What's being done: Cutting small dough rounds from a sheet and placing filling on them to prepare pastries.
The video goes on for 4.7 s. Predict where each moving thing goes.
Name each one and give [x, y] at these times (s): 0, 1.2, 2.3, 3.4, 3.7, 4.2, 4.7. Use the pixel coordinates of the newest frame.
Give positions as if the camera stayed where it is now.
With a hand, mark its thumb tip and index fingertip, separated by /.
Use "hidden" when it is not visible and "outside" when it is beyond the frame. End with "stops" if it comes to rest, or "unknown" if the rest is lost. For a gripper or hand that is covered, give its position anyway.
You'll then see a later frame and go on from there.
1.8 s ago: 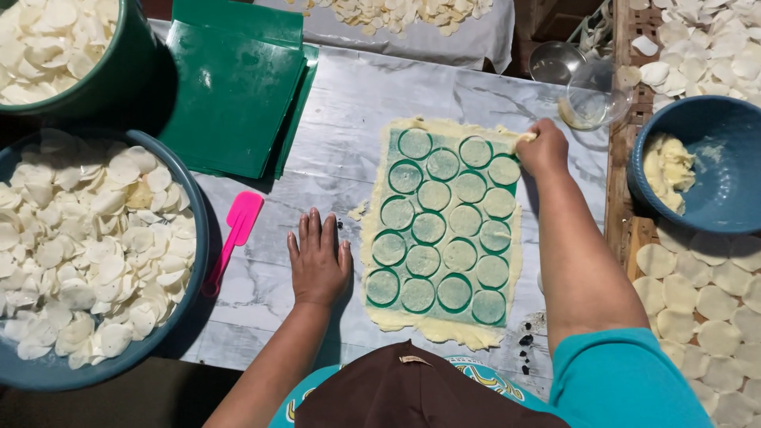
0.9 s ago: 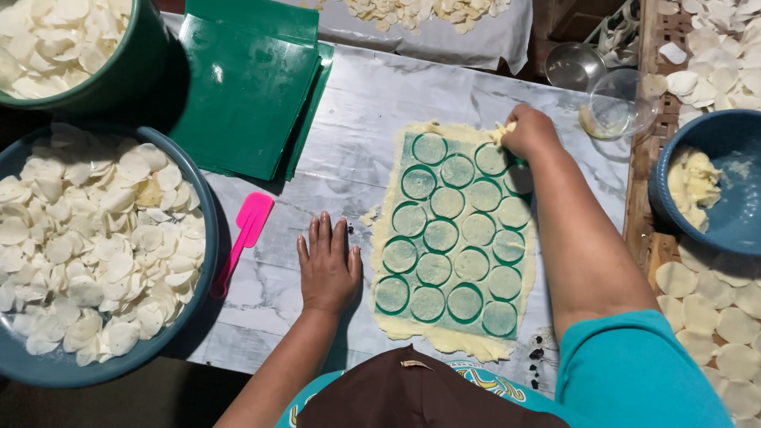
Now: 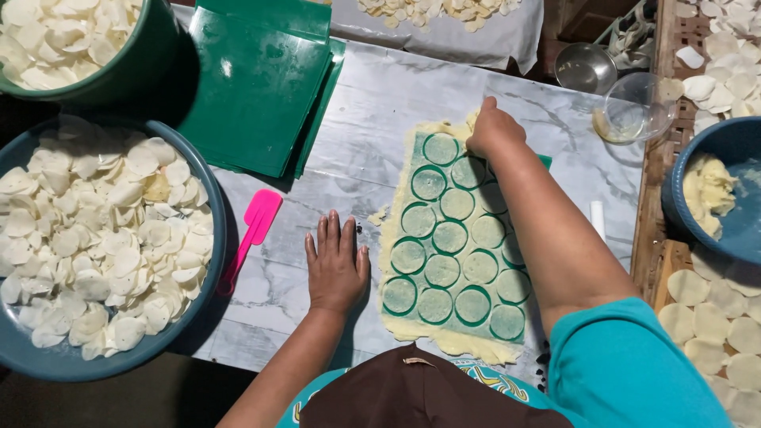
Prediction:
pale yellow dough trimmings: [472, 124] [415, 129] [377, 157] [371, 213] [342, 254] [347, 259] [368, 264]
left hand: [365, 246]/[351, 216] [366, 246]/[351, 215] [365, 249]/[350, 218] [341, 250]/[327, 222] [325, 257]/[305, 227] [322, 258]/[308, 227] [356, 280]/[357, 257]
right hand: [465, 141]/[490, 113] [413, 137]/[425, 114] [376, 171]/[381, 134] [380, 230]/[387, 200] [350, 271]/[342, 240] [358, 272]/[361, 253] [393, 252]/[389, 242]

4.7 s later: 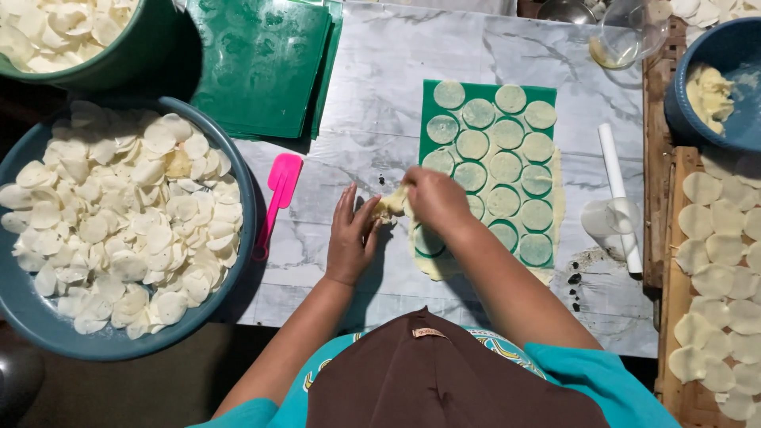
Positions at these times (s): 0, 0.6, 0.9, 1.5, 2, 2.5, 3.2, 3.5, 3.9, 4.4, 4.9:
pale yellow dough trimmings: [390, 204] [381, 206] [385, 215] [383, 241] [391, 236] [399, 249] [392, 240] [387, 232] [389, 234] [378, 234] [446, 265]
left hand: [381, 221]/[380, 195] [373, 232]/[380, 204] [376, 233]/[379, 207] [381, 253]/[386, 229] [404, 250]/[403, 229] [406, 261]/[406, 246] [409, 259]/[406, 238] [404, 253]/[396, 226] [406, 259]/[402, 215] [393, 237]/[387, 228] [458, 274]/[447, 261]
right hand: [411, 192]/[406, 183] [373, 229]/[368, 217] [406, 207]/[407, 204] [388, 266]/[389, 265] [422, 253]/[420, 243] [422, 262]/[418, 253] [444, 270]/[453, 268] [422, 255]/[431, 246] [464, 263]/[466, 262] [502, 277]/[505, 271] [466, 268]/[479, 255]

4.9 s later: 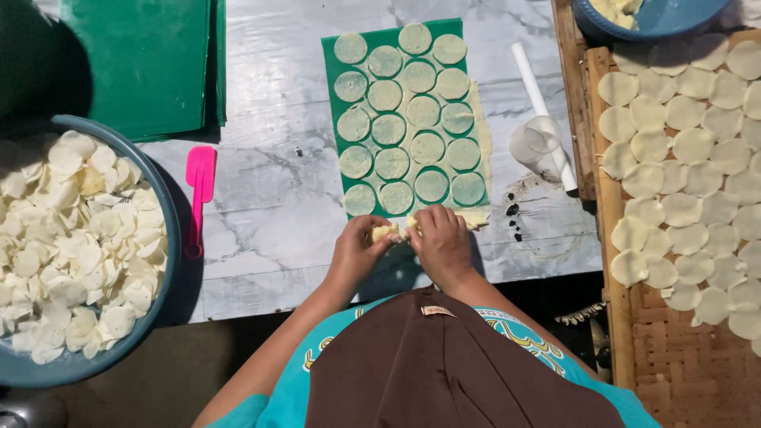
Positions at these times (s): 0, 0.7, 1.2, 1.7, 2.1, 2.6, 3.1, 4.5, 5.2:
pale yellow dough trimmings: [386, 233] [446, 227] [472, 227] [498, 226] [498, 229] [540, 199] [543, 189] [516, 111] [516, 111]
small clear plastic cutter cup: [534, 140] [534, 140] [534, 140] [534, 140] [534, 140] [534, 140] [555, 133] [279, 112] [279, 112]
left hand: [399, 240]/[389, 229] [437, 251]/[430, 230] [425, 255]/[435, 236] [442, 248]/[447, 229] [481, 227]/[485, 199] [542, 169]/[554, 107] [547, 158]/[562, 121] [317, 156]/[265, 137] [314, 154]/[273, 139]
right hand: [408, 232]/[417, 218] [454, 236]/[464, 221] [499, 249]/[494, 216] [516, 238]/[524, 230] [485, 245]/[500, 217] [528, 230]/[562, 181] [533, 208]/[548, 179] [522, 174]/[524, 164] [515, 208]/[517, 206]

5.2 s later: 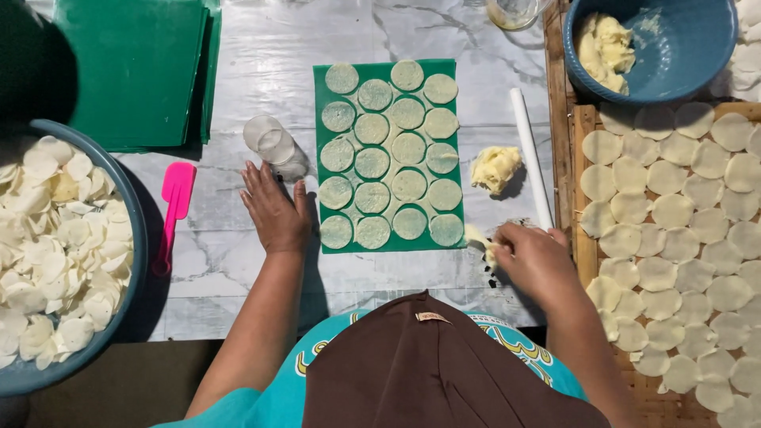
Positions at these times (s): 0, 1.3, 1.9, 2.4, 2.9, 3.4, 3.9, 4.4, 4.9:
right hand: [496, 250]/[499, 248] [446, 115]/[443, 109] [433, 105]/[436, 105] [434, 80]/[437, 79] [407, 94]/[410, 94] [400, 95]/[403, 94] [392, 111]/[396, 109] [410, 122]/[410, 126] [384, 139]/[388, 131]

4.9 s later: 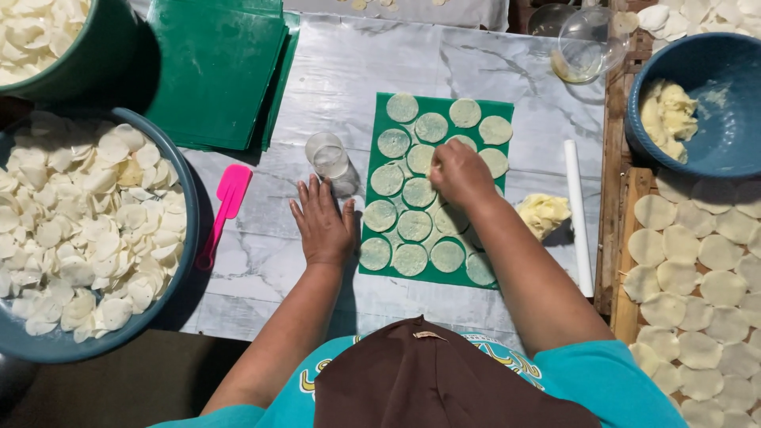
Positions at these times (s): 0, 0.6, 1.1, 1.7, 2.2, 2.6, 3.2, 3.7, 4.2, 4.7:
right hand: [433, 172]/[438, 164] [567, 226]/[549, 209] [561, 218]/[566, 206] [468, 208]/[455, 212] [432, 215]/[437, 208] [518, 223]/[526, 208] [562, 212]/[557, 208] [477, 185]/[482, 184] [493, 146]/[493, 145] [449, 218]/[447, 201]

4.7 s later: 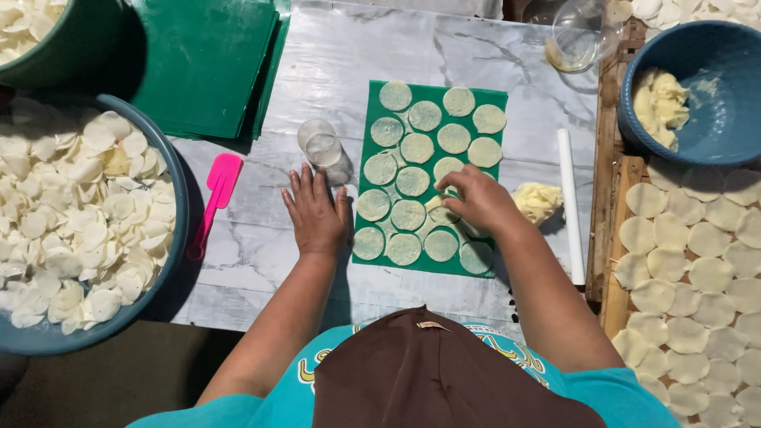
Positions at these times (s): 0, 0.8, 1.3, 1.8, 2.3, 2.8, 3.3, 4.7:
right hand: [446, 207]/[443, 191] [435, 203]/[436, 198] [552, 194]/[559, 167] [552, 195]/[557, 188] [529, 192]/[533, 181] [460, 197]/[462, 190] [466, 205]/[472, 202] [453, 242]/[461, 239]

